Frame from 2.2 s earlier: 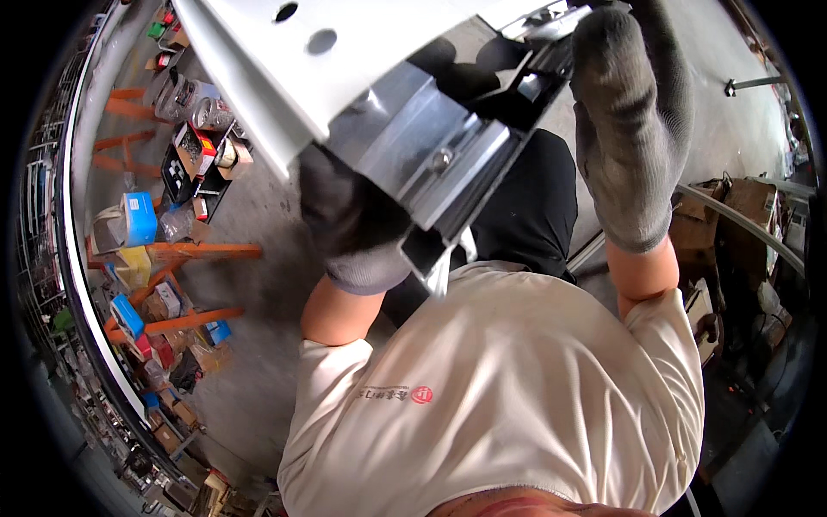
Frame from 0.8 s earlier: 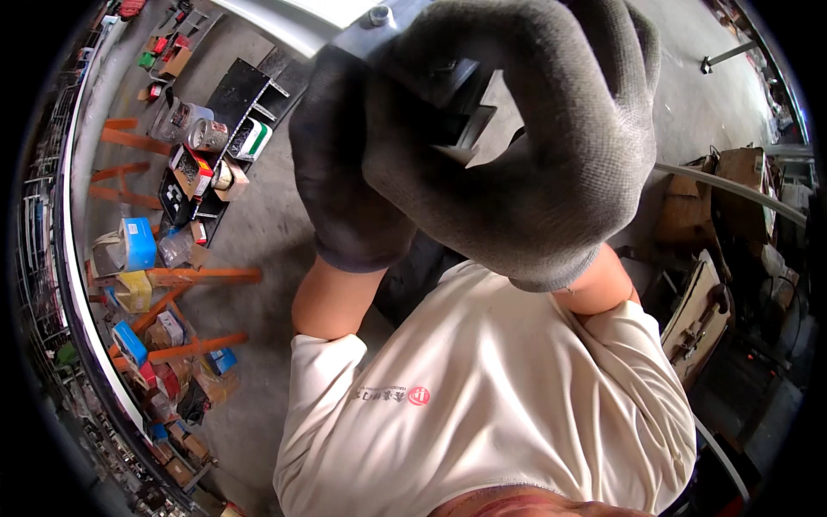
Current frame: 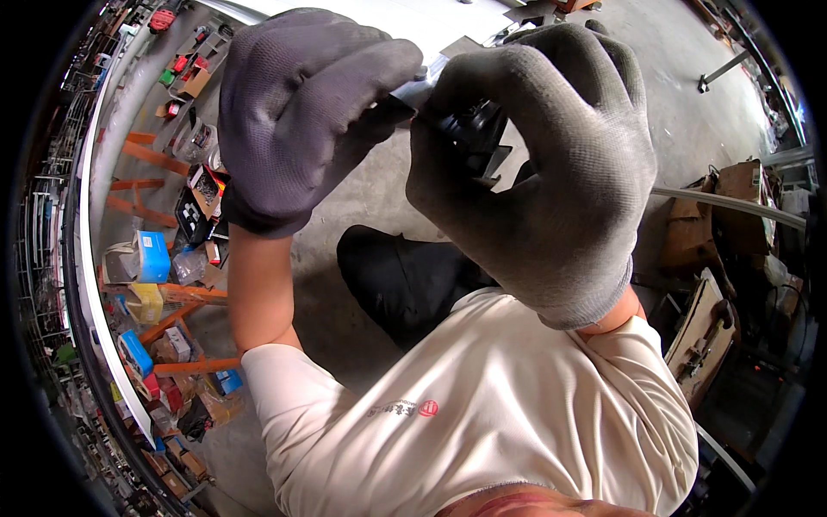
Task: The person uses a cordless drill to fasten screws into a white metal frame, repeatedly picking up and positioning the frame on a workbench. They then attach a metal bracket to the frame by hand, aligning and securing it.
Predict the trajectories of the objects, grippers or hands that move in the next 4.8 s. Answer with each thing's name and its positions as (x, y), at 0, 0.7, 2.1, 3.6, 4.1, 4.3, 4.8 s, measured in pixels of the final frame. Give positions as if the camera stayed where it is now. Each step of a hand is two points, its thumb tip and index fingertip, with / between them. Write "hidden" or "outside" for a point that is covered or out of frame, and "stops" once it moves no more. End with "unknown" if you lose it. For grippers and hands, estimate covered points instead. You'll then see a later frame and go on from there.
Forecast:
left hand: (383, 106)/(390, 48) (381, 116)/(407, 69) (367, 107)/(414, 65) (357, 106)/(338, 37) (332, 81)/(299, 35) (334, 140)/(362, 88) (350, 107)/(419, 71)
right hand: (457, 124)/(443, 99) (452, 116)/(446, 100) (406, 223)/(543, 16) (418, 215)/(533, 23) (424, 202)/(539, 28) (423, 195)/(537, 19) (415, 182)/(537, 11)

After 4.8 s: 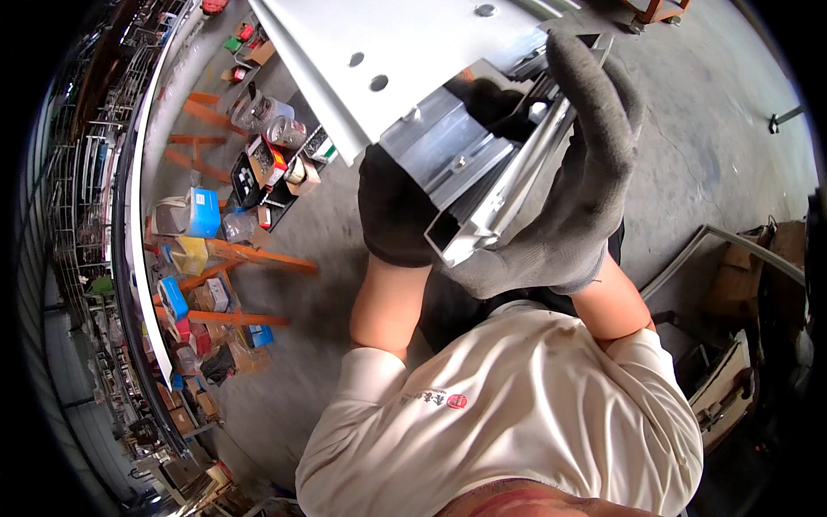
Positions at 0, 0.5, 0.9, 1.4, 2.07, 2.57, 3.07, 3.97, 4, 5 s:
short white metal profile with brackets: (510, 174) (519, 172) (519, 171) (527, 154) (468, 231) (524, 207) (503, 177) (527, 182) (528, 183) (551, 170)
left hand: (386, 120)/(465, 84) (382, 139)/(446, 91) (372, 147)/(440, 104) (346, 176)/(428, 93) (379, 149)/(407, 55) (493, 89)/(483, 26) (441, 111)/(405, 45) (347, 154)/(347, 74) (349, 156)/(345, 76) (387, 114)/(383, 77)
right hand: (439, 214)/(582, 41) (434, 242)/(580, 53) (444, 246)/(594, 58) (440, 253)/(629, 37) (486, 287)/(649, 24) (499, 277)/(656, 57) (455, 256)/(593, 69) (458, 259)/(567, 42) (455, 261)/(562, 38) (431, 265)/outside

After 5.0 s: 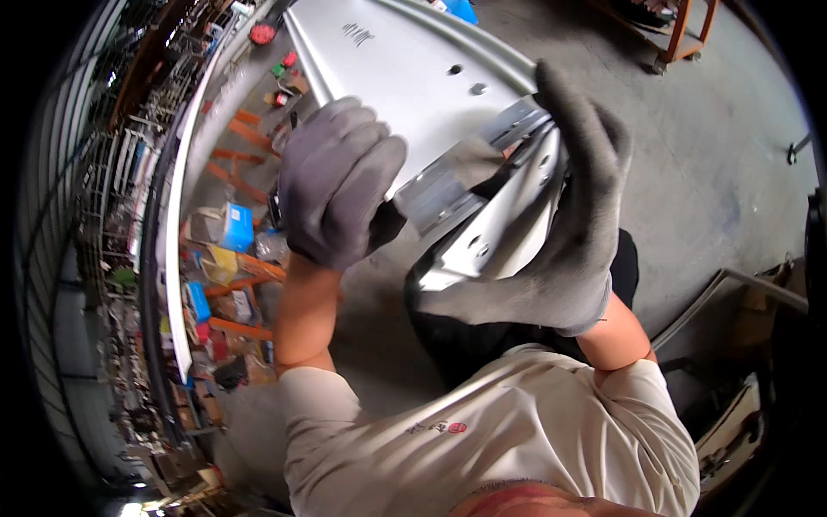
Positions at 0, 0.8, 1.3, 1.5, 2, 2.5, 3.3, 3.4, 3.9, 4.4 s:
short white metal profile with brackets: (507, 220) (490, 217) (475, 229) (475, 229) (475, 229) (475, 229) (529, 178) (523, 181) stops
left hand: (406, 166)/(402, 137) (411, 160)/(424, 135) (419, 158)/(432, 136) (425, 161)/(440, 135) (428, 145)/(413, 128) (427, 139)/(427, 117) (402, 122)/(414, 100) (395, 120)/(413, 98) (392, 125)/(406, 88) (394, 119)/(416, 86)
right hand: (430, 291)/(557, 69) (455, 306)/(598, 66) (480, 325)/(705, 165) (557, 383)/(727, 330) (499, 235)/outside (610, 177)/(635, 77) (539, 149)/(545, 82) (534, 152)/(525, 102) (530, 140)/(525, 103) (525, 129)/(520, 98)

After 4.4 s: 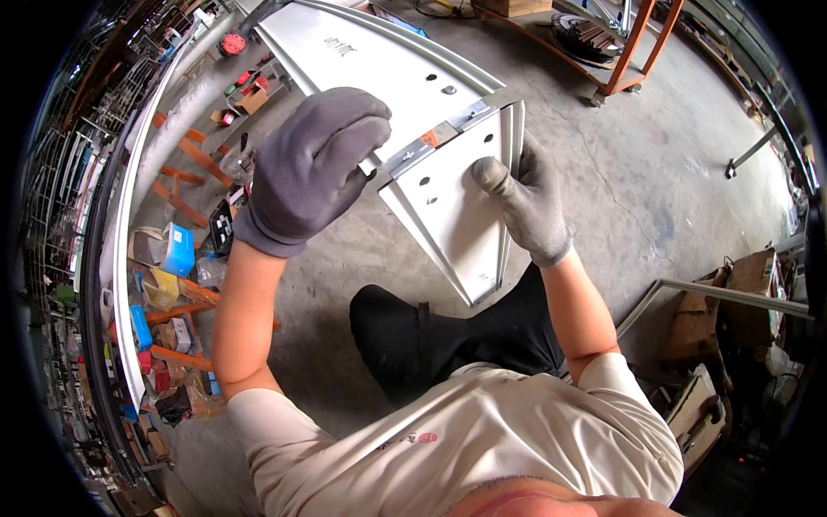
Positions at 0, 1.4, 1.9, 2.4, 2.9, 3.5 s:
short white metal profile with brackets: (463, 213) (438, 255) (443, 241) (426, 257) (494, 258) (499, 244)
blue and red cordless drill: (252, 26) (252, 26) (252, 26) (252, 26) (260, 16) (192, 201)
left hand: (358, 151)/(388, 125) (342, 198)/(359, 174) (354, 197)/(356, 180) (251, 110)/(221, 84) (250, 50)/(234, 40) (233, 219)/(216, 215)
right hand: (475, 166)/(468, 137) (454, 227)/(458, 116) (507, 221)/(455, 82) (578, 123)/(543, 47) (583, 225)/(574, 212) (577, 214)/(567, 207)

